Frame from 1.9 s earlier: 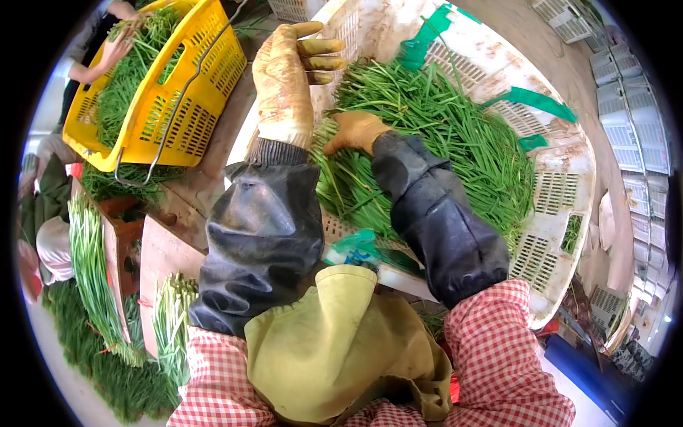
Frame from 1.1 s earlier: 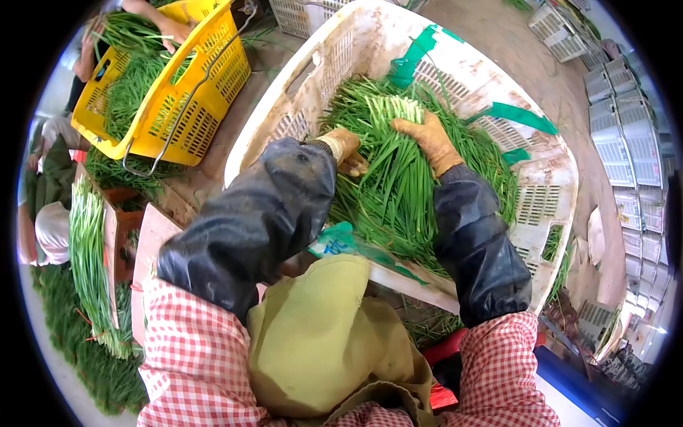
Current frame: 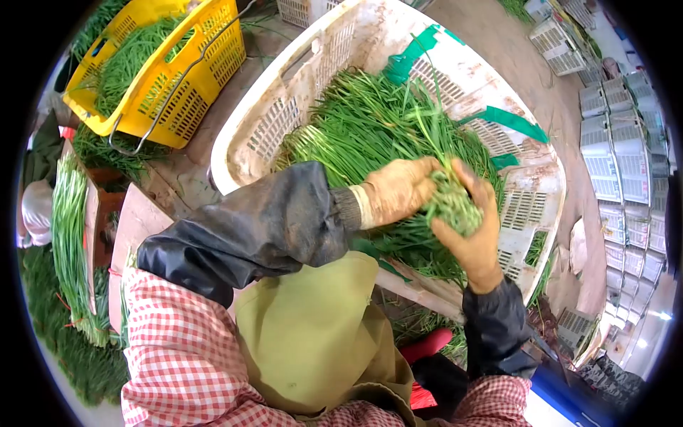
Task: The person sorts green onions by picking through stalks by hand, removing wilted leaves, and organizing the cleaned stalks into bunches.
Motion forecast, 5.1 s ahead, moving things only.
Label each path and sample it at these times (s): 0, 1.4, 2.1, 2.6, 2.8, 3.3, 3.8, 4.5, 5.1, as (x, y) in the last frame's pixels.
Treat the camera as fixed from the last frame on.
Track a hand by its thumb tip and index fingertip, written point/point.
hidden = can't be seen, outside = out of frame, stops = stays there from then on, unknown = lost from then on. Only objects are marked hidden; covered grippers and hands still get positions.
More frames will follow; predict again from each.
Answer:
bunch of green onions: (440, 213) (452, 220) outside outside outside (483, 412) (482, 412) outside (472, 411)
left hand: (430, 185)/(439, 175) (394, 178)/(409, 157) (339, 384)/(335, 344) outside outside (513, 409)/(519, 389) (505, 416)/(509, 402) (503, 425)/(510, 409) (430, 426)/(425, 417)
right hand: (433, 223)/(460, 165) (472, 190)/(474, 173) unknown

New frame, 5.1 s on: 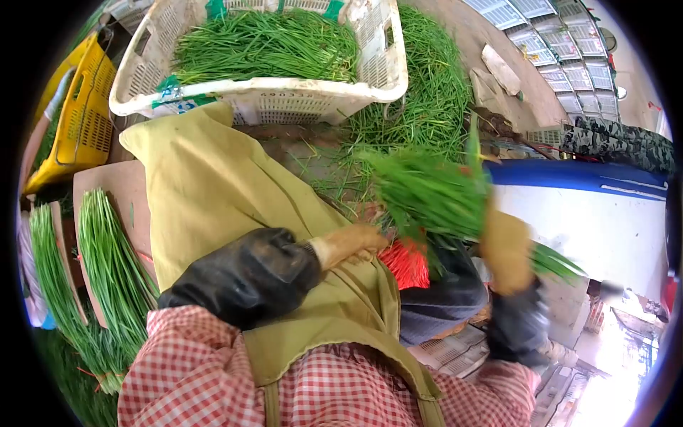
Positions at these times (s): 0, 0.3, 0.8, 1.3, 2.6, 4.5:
bunch of green onions: (435, 197) (406, 166) (420, 178) (443, 155) (441, 150) (387, 152)
left hand: (389, 232)/(388, 236) (361, 212)/(371, 219) (374, 230)/(383, 240) (379, 250)/(383, 262) (436, 212)/(435, 244) (347, 157)/(329, 145)
right hand: (482, 225)/(490, 195) (452, 159)/(459, 154) (475, 166)/(477, 164) (492, 154)/(495, 158) (492, 167)/(495, 167) (346, 223)/(342, 226)

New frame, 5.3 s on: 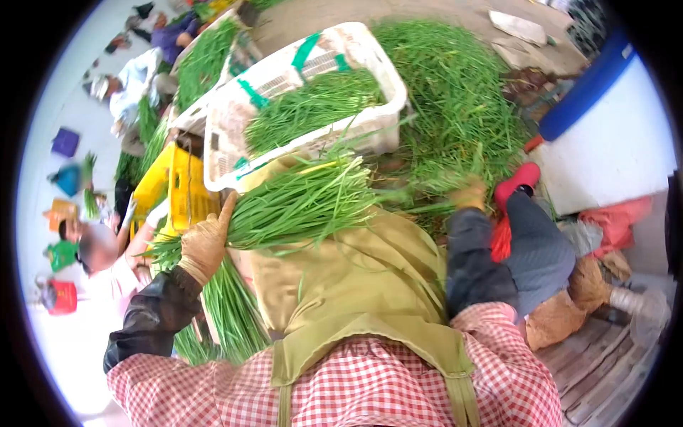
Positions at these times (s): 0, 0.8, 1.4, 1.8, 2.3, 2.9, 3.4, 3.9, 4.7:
bunch of green onions: (293, 203) (283, 223) (282, 231) (288, 227) (288, 226) (292, 228) (290, 234) (301, 228) (278, 207)
yellow wilted leaf: hidden (301, 202) (314, 225) (318, 218) (303, 223) (367, 136) hidden hidden hidden
left hand: (216, 230)/(233, 191) (216, 265)/(229, 231) (225, 278)/(242, 246) (236, 278)/(246, 244) (242, 279)/(247, 246) (242, 273)/(251, 246) (235, 273)/(248, 243) (255, 272)/(246, 239) (240, 273)/(245, 270)
right hand: (446, 179)/(445, 180) (455, 147)/(465, 147) (385, 143)/(390, 145) (318, 212)/(330, 228) (308, 201)/(315, 214) (353, 122)/(376, 113) (347, 140)/(336, 145) (366, 175)/(363, 180) (451, 121)/(445, 126)

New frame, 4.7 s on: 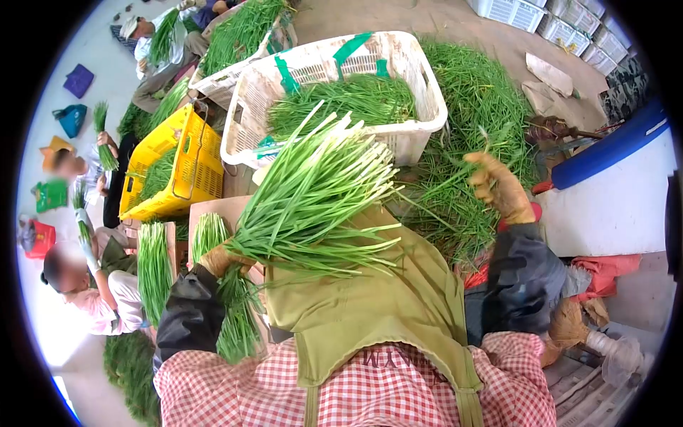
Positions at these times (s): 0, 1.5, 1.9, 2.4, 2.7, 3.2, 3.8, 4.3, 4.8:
bunch of green onions: (307, 197) (315, 200) (316, 202) (313, 208) (316, 216) (319, 204) (318, 207) (308, 197) (305, 189)
left hand: (253, 258)/(258, 255) (262, 259)/(267, 254) (263, 261)/(267, 247) (258, 244)/(269, 233) (260, 246)/(268, 233) (251, 248)/(259, 240) (246, 255)/(247, 261) (240, 256)/(254, 273) (251, 264)/(262, 272)
right hand: (498, 158)/(490, 161) (546, 164)/(534, 143) (494, 119)/(476, 108) (353, 160)/(357, 140) (359, 163)/(348, 151) (461, 162)/(451, 158) (499, 184)/(492, 176) (399, 188)/(390, 182) (338, 207)/(342, 217)

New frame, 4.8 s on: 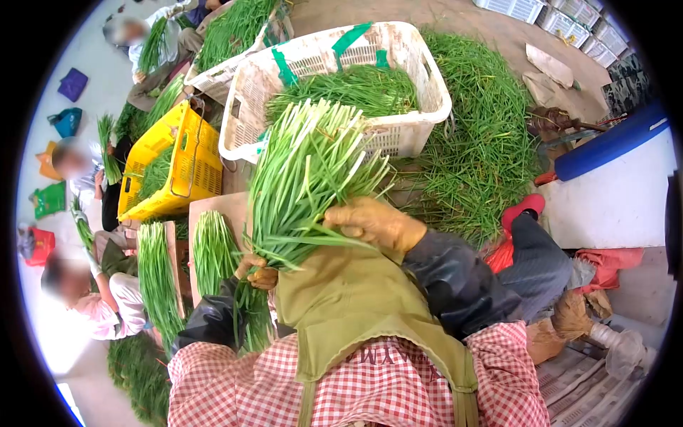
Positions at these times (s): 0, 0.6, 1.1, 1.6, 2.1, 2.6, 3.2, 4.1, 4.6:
bunch of green onions: (307, 184) (303, 189) (302, 205) (300, 208) (302, 204) (304, 204) (302, 208) (309, 219) (307, 222)
left hand: (254, 262)/(266, 270) (261, 262)/(259, 276) (257, 271)/(260, 274) (257, 275)/(261, 278) (258, 274)/(262, 274) (265, 275)/(269, 274) (267, 278)/(271, 272) (281, 292)/(286, 268) (275, 291)/(278, 260)
right hand: (345, 203)/(349, 213) (391, 144)/(393, 123) (458, 173)/(463, 156) (374, 140)/(370, 140) (368, 149)/(365, 152) (401, 134)/(407, 136) (463, 128)/(466, 132) (337, 286)/(331, 289) (372, 154)/(367, 154)

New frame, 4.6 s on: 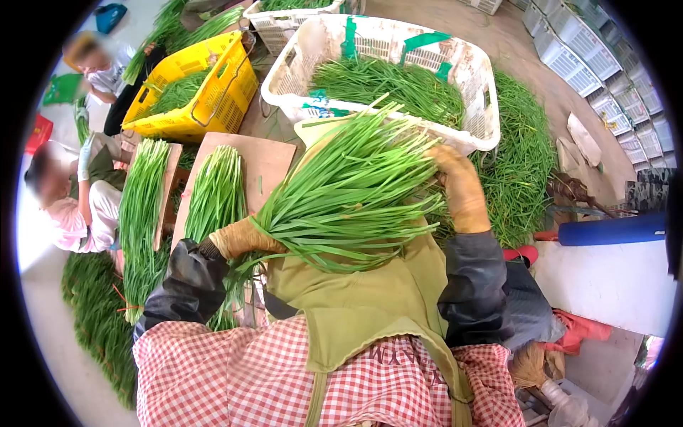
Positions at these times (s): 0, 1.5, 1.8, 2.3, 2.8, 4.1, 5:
bunch of green onions: (344, 194) (348, 200) (369, 199) (421, 138) (348, 162) (355, 181) (364, 178)
left hand: (286, 254)/(297, 222) (294, 258)/(303, 236) (310, 181)/(321, 170) (321, 93)/(398, 71) (257, 195)/(280, 158) (275, 209)/(304, 179) (270, 209)/(299, 177)
right hand: (437, 155)/(429, 153) (449, 209)/(449, 173) (450, 209)/(452, 189) (459, 191)/(428, 190) (511, 201)/(504, 209) (409, 144)/(417, 135) (470, 162)/(471, 159)

